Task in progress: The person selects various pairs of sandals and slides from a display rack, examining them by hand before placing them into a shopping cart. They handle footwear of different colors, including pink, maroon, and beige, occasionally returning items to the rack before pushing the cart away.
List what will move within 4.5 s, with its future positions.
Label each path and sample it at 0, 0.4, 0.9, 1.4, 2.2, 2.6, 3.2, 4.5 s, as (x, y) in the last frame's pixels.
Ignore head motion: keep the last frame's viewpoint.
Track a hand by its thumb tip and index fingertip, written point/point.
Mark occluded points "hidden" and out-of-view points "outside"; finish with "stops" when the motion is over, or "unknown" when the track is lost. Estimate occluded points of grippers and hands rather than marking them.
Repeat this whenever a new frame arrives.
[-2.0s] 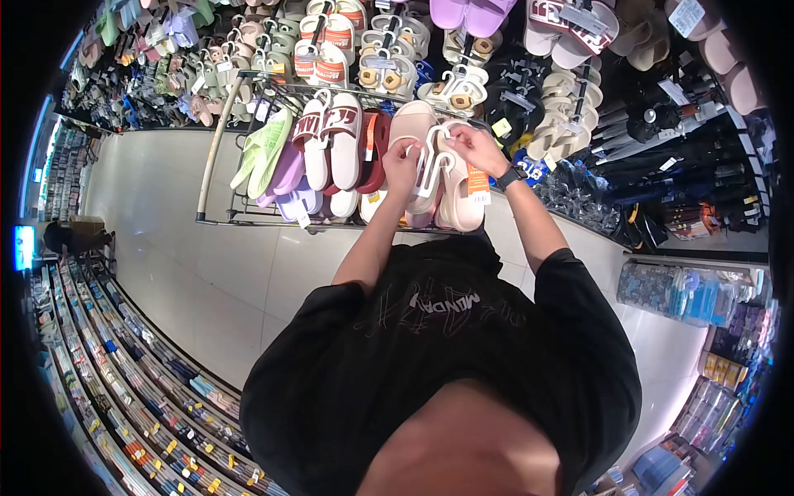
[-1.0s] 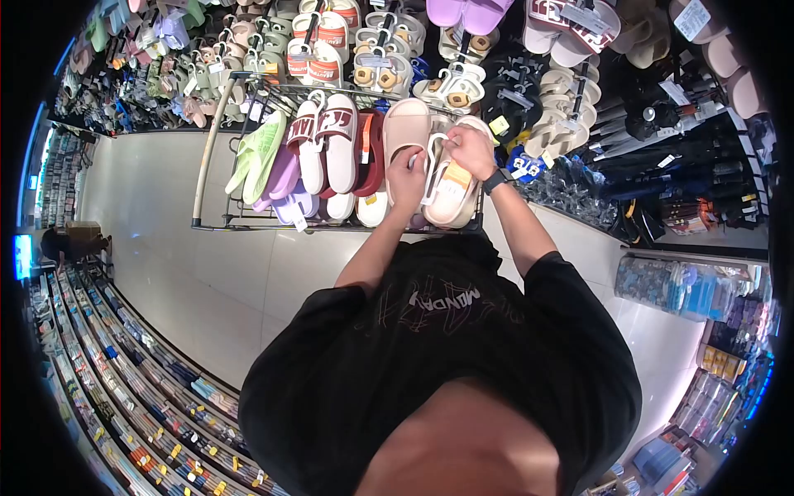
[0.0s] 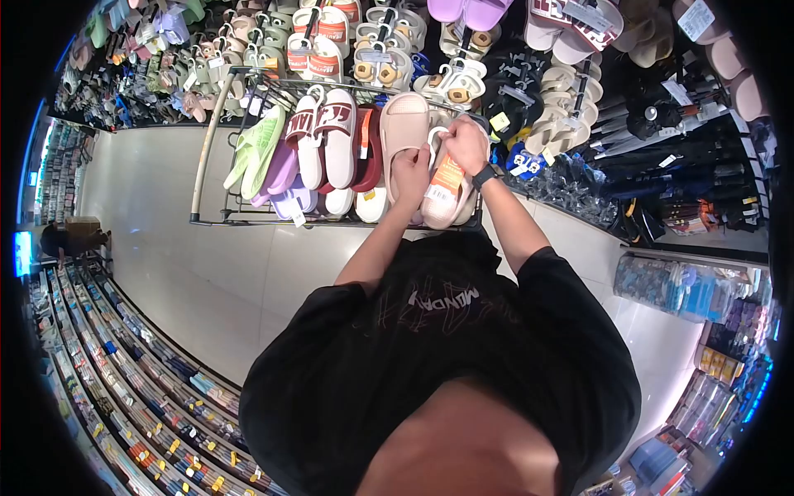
pinkish-beige slides with orange tag: (429, 161) (431, 159) (431, 164) (429, 174) (430, 181) (475, 199) (573, 206) (572, 290)
metal wire shopping cart: (336, 161) (336, 161) (336, 161) (336, 161) (336, 161) (336, 161) (336, 161) (355, 159)
left hand: (427, 146)/(423, 162) (421, 153)/(420, 149) (425, 116)/(424, 118) (427, 146)/(427, 137) (438, 149)/(440, 142) (473, 178)/(474, 170) (554, 196)/(558, 181) (486, 227)/(478, 223)
right hand: (441, 134)/(452, 135) (444, 134)/(452, 135) (444, 131)/(455, 132) (442, 136)/(452, 136) (450, 154)/(454, 140) (483, 179)/(482, 165) (587, 204)/(588, 199) (566, 309)/(569, 303)

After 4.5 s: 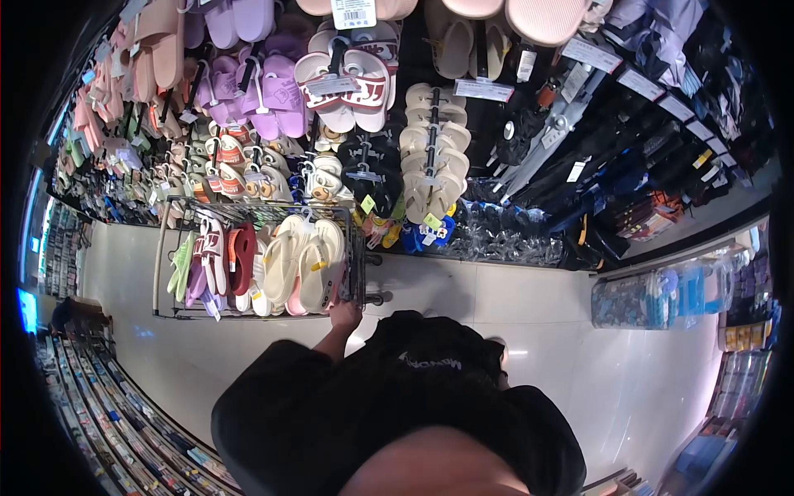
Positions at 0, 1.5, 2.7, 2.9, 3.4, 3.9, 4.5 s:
pinkish-beige slides with orange tag: (496, 350) (457, 308) (414, 263) (335, 260) (323, 265) (311, 269) (320, 270)
cream flip-flops with yellow tag: (304, 263) (304, 263) (265, 254) (210, 262) (229, 343) (237, 319) (326, 300)
left hand: (358, 309)/(354, 307) (341, 303)/(342, 302) (256, 261)/(252, 255) (205, 271)/(203, 268) (220, 353)/(213, 348) (224, 323)/(216, 315) (313, 293)/(310, 289)
right hand: (489, 371)/(497, 364) (471, 325)/(476, 321) (424, 262)/(422, 260) (344, 231)/(342, 233) (310, 229)/(315, 228) (314, 244)/(314, 226) (380, 233)/(376, 234)

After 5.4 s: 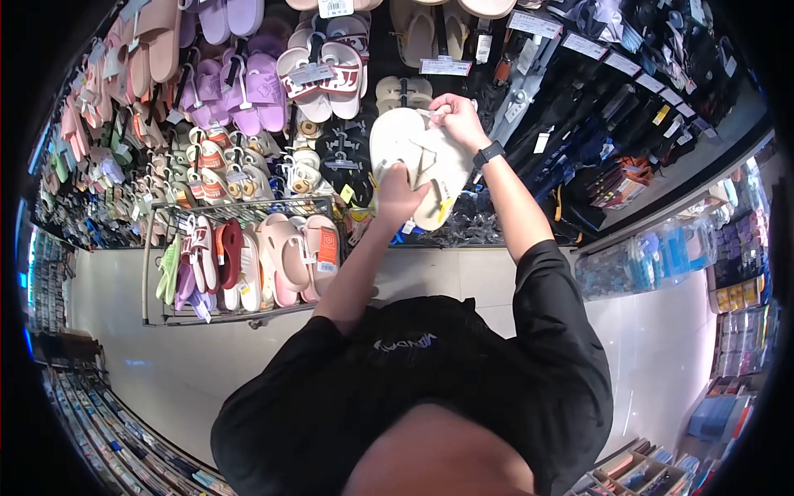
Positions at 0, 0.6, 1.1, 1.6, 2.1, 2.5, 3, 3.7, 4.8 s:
cream flip-flops with yellow tag: (419, 165) (448, 96) (436, 100) stops
white slides with maroon lettered straps: (200, 249) (200, 249) (200, 249) (200, 249) (200, 250) (204, 247) (200, 244) (288, 193) (325, 97)
left hand: (428, 186)/(409, 176) (346, 288)/(342, 280) (310, 291)/(306, 286) (321, 334)/(314, 331) (204, 274)/(196, 274) (200, 245)/(191, 244) (192, 248)/(188, 243) (277, 206)/(273, 192) (319, 112)/(308, 95)
right hand: (437, 118)/(431, 110) (472, 62)/(468, 57) (437, 34)/(435, 31) (458, 254)/(457, 258) (442, 304)/(441, 305) (394, 269)/(391, 264) (340, 260)/(338, 257) (301, 159)/(307, 153) (321, 52)/(324, 51)

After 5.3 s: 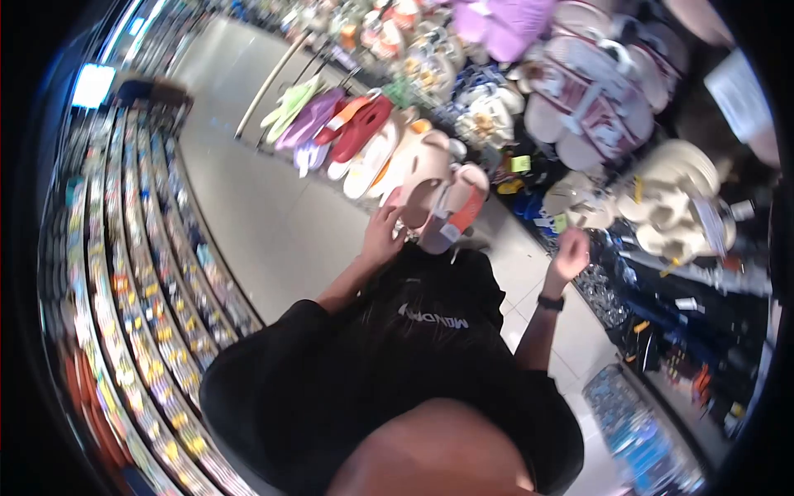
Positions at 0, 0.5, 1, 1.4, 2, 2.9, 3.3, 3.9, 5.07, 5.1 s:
light green slides: (290, 108) (290, 108) (299, 104) (308, 103) (326, 91) (467, 16) (455, 22) stops
left hand: (404, 227)/(403, 205) (291, 153)/(285, 144) (288, 108)/(286, 97) (300, 100)/(298, 97) (323, 112)/(313, 92) (283, 186)/(281, 180) (301, 170)/(301, 163) (302, 163)/(303, 160) (283, 150)/(284, 145) (283, 150)/(284, 145)
right hand: (565, 239)/(562, 240) (499, 284)/(496, 283) (434, 297)/(437, 298) (417, 292)/(419, 293) (350, 82)/(362, 75) outside (466, 10)/(474, 13) (435, 238)/(439, 240) (108, 292)/(98, 299) (107, 292)/(97, 297)

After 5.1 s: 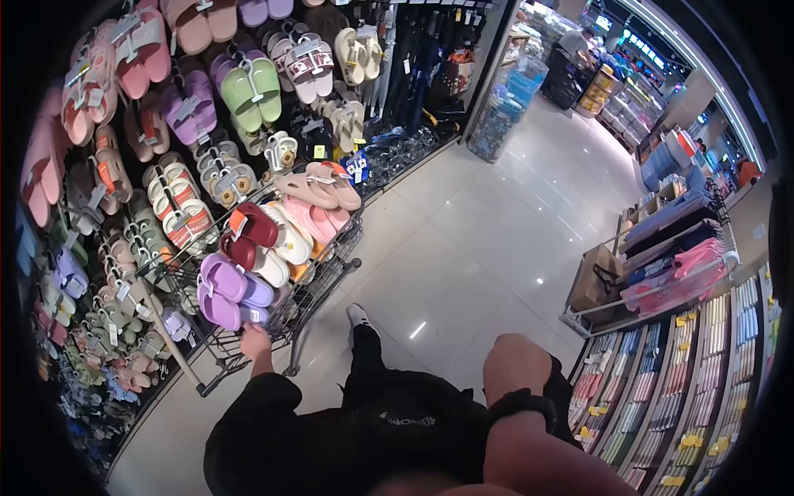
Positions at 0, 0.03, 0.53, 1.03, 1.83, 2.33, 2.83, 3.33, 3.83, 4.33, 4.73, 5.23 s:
purple slides: (222, 290) (222, 290) (222, 290) (222, 290) (222, 290) (222, 290) (222, 290) (222, 290) (222, 290) (222, 290) (209, 308) (207, 313)
metal wire shopping cart: (258, 264) (259, 264) (256, 267) (263, 275) (260, 276) (255, 295) (251, 308) (248, 304) (245, 297) (250, 292) (250, 297) (253, 289)
left hand: (254, 325)/(249, 327) (254, 325)/(249, 328) (254, 324)/(250, 327) (253, 326)/(249, 328) (259, 337)/(255, 341) (260, 355)/(253, 360) (257, 373)/(244, 376) (253, 376)/(242, 379) (254, 362)/(244, 360) (232, 292)/(233, 308) (201, 294)/(199, 312) (197, 305)/(199, 320)

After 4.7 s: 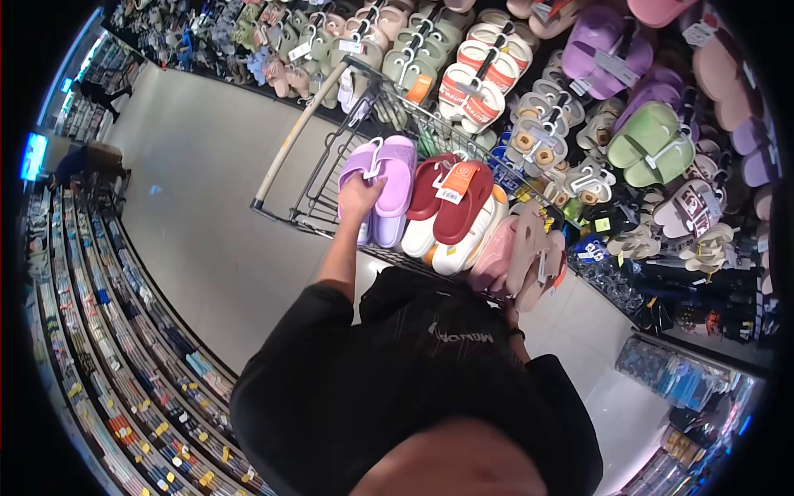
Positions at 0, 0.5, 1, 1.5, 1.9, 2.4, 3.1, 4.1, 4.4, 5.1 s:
purple slides: (378, 177) (372, 171) (462, 163) (561, 187) (580, 120) (588, 82) (578, 87) (578, 87) hidden hidden
left hand: (383, 181)/(364, 182) (371, 172)/(357, 177) (468, 173)/(462, 161) (582, 210)/(580, 195) (550, 218)/(548, 197) (454, 302)/(444, 295) (454, 250)/(447, 227) outside/(245, 492) (301, 391)/(276, 332) (504, 297)/(514, 283)
right hand: (505, 296)/(502, 297) (508, 293)/(497, 296) (551, 230)/(558, 220) (628, 178)/(626, 181) (628, 100)/(623, 102) (626, 56)/(622, 55) (666, 120)/(662, 120) (487, 317)/(487, 316) (484, 317)/(487, 314) (577, 273)/(577, 270)

